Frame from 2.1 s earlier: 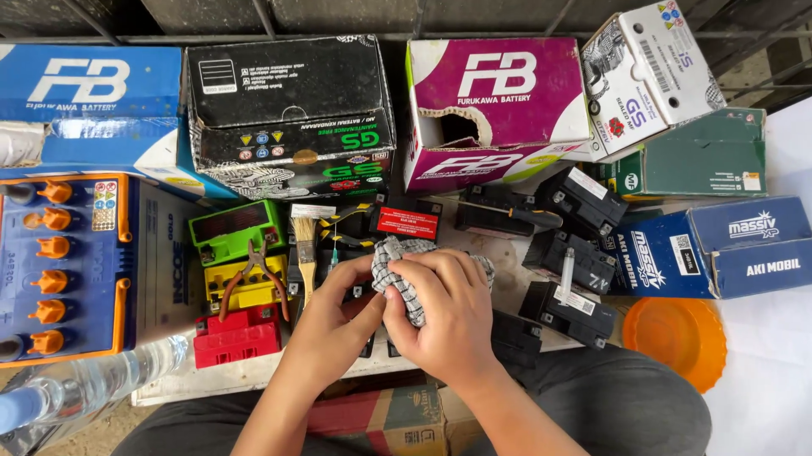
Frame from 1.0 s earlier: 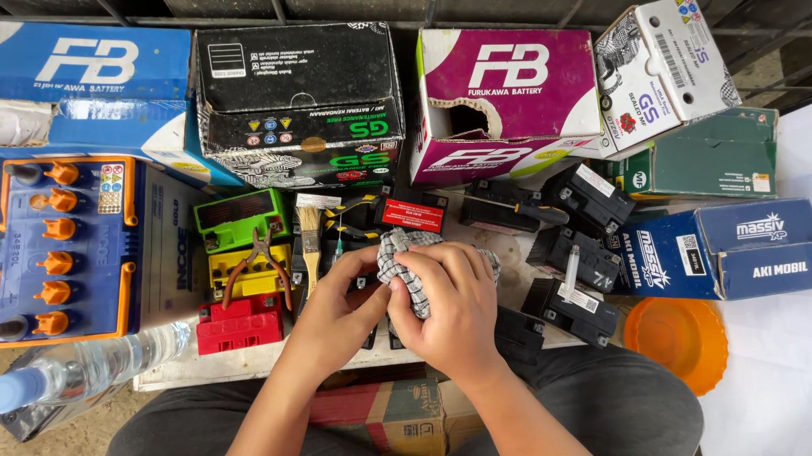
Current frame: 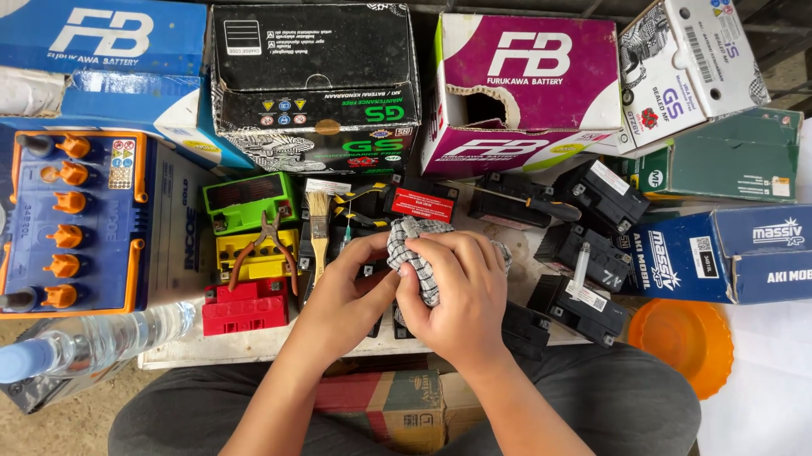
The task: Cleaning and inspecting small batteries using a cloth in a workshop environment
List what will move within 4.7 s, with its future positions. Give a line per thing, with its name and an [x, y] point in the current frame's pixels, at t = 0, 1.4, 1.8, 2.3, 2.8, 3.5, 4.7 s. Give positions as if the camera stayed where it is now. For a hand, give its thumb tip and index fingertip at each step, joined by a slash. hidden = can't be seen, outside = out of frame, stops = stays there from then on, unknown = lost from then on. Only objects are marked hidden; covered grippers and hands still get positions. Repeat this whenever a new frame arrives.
right hand: [409, 265]/[406, 244] [409, 268]/[407, 246] [409, 266]/[407, 245] [410, 265]/[408, 246] [409, 264]/[408, 245] [406, 266]/[408, 245] [429, 273]/[432, 243]

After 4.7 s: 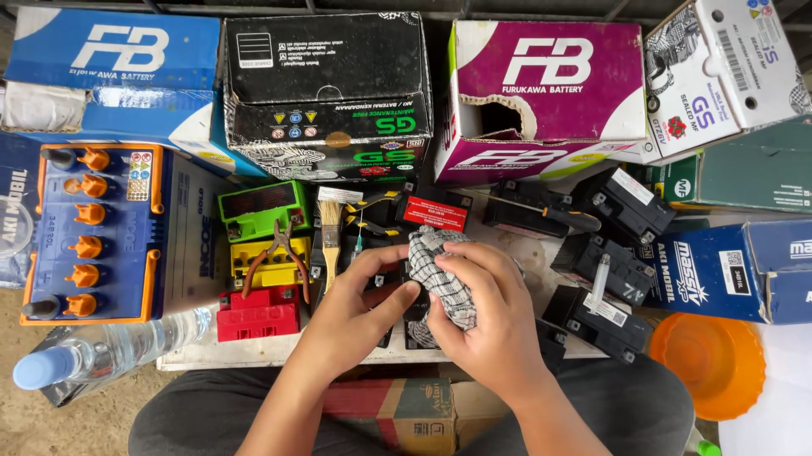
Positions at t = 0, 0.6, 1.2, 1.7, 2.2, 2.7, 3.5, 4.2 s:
right hand: [438, 290]/[441, 260] [435, 288]/[432, 256] [433, 282]/[430, 252] [433, 289]/[429, 257] [437, 298]/[416, 276] [421, 319]/[410, 290] [432, 319]/[423, 293] [431, 316]/[420, 292]

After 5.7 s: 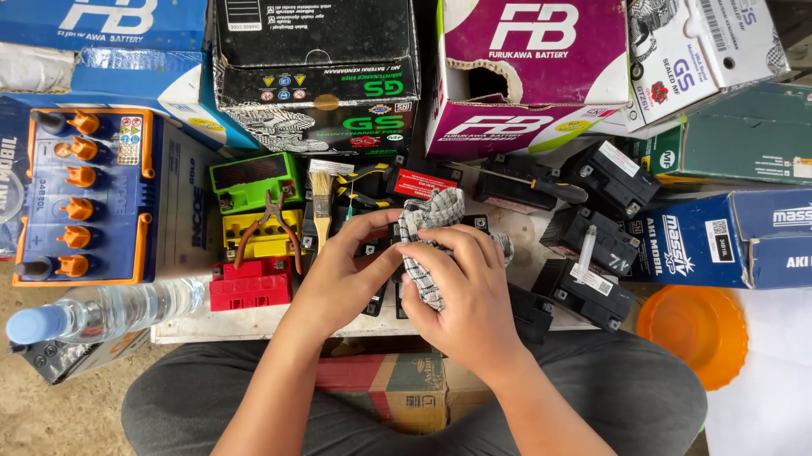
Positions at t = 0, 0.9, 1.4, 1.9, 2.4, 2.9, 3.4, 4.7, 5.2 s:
grey and white checkered cloth: [433, 238] [445, 242] [452, 241] [439, 241] [436, 239] [438, 240] [442, 240] [444, 247] [453, 238]
right hand: [413, 275]/[400, 248] [424, 276]/[449, 211] [446, 265]/[447, 227] [426, 261]/[435, 221] [399, 269]/[406, 228] [406, 265]/[415, 225] [398, 268]/[396, 233] [413, 261]/[412, 224] [436, 251]/[436, 217]

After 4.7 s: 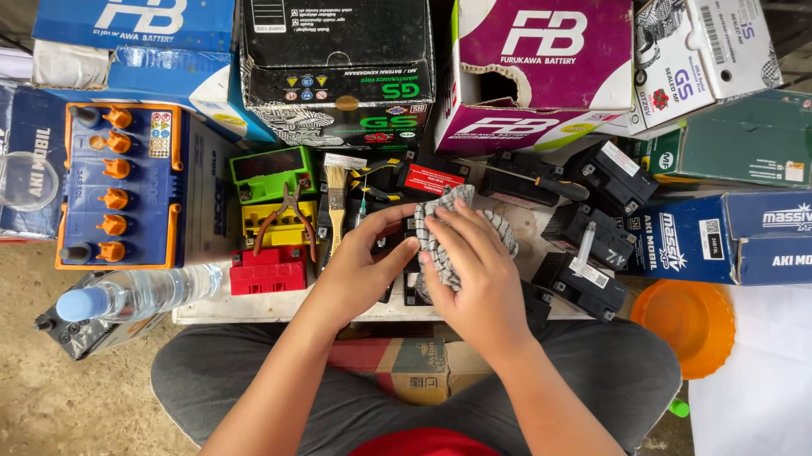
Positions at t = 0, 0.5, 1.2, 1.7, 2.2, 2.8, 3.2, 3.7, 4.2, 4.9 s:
grey and white checkered cloth: [455, 242] [464, 233] [456, 237] [451, 237] [447, 246] [457, 246] [468, 251] [467, 256] [462, 252] [477, 245]
right hand: [426, 254]/[426, 220] [447, 245]/[448, 214] [413, 281]/[428, 221] [421, 274]/[432, 229] [416, 279]/[431, 241] [430, 270]/[439, 232] [451, 280]/[458, 242] [451, 273]/[457, 239] [445, 280]/[448, 243] [457, 260]/[462, 233]

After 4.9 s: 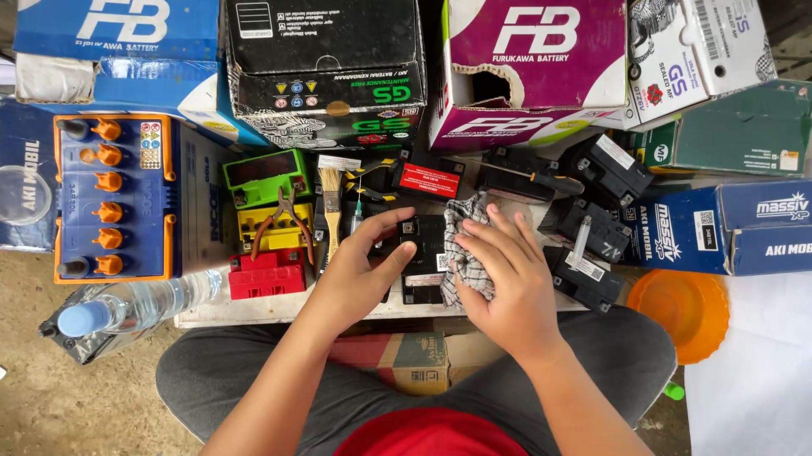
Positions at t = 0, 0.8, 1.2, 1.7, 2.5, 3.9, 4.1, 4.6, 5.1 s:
grey and white checkered cloth: [471, 250] [445, 250] [455, 247] [449, 241] [434, 245] [457, 238] [462, 232] [484, 228] [450, 247]
right hand: [452, 264]/[455, 238] [422, 269]/[424, 239] [439, 267]/[439, 238] [436, 262]/[436, 231] [421, 247]/[419, 205] [462, 238]/[446, 212] [468, 228]/[455, 199] [484, 241]/[470, 209] [433, 271]/[447, 222]

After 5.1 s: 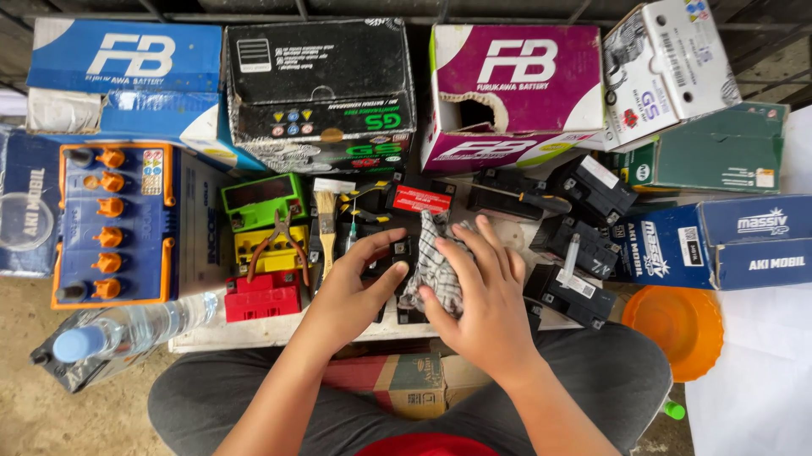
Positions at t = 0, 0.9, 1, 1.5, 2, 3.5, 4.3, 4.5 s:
grey and white checkered cloth: [440, 265] [431, 261] [430, 262] [433, 261] [436, 265] [436, 267] [453, 277] [475, 282]
right hand: [424, 289]/[437, 240] [402, 284]/[410, 247] [404, 284]/[410, 247] [396, 279]/[406, 238] [404, 289]/[416, 243] [399, 293]/[399, 259] [439, 319]/[446, 277] [454, 306]/[465, 273]

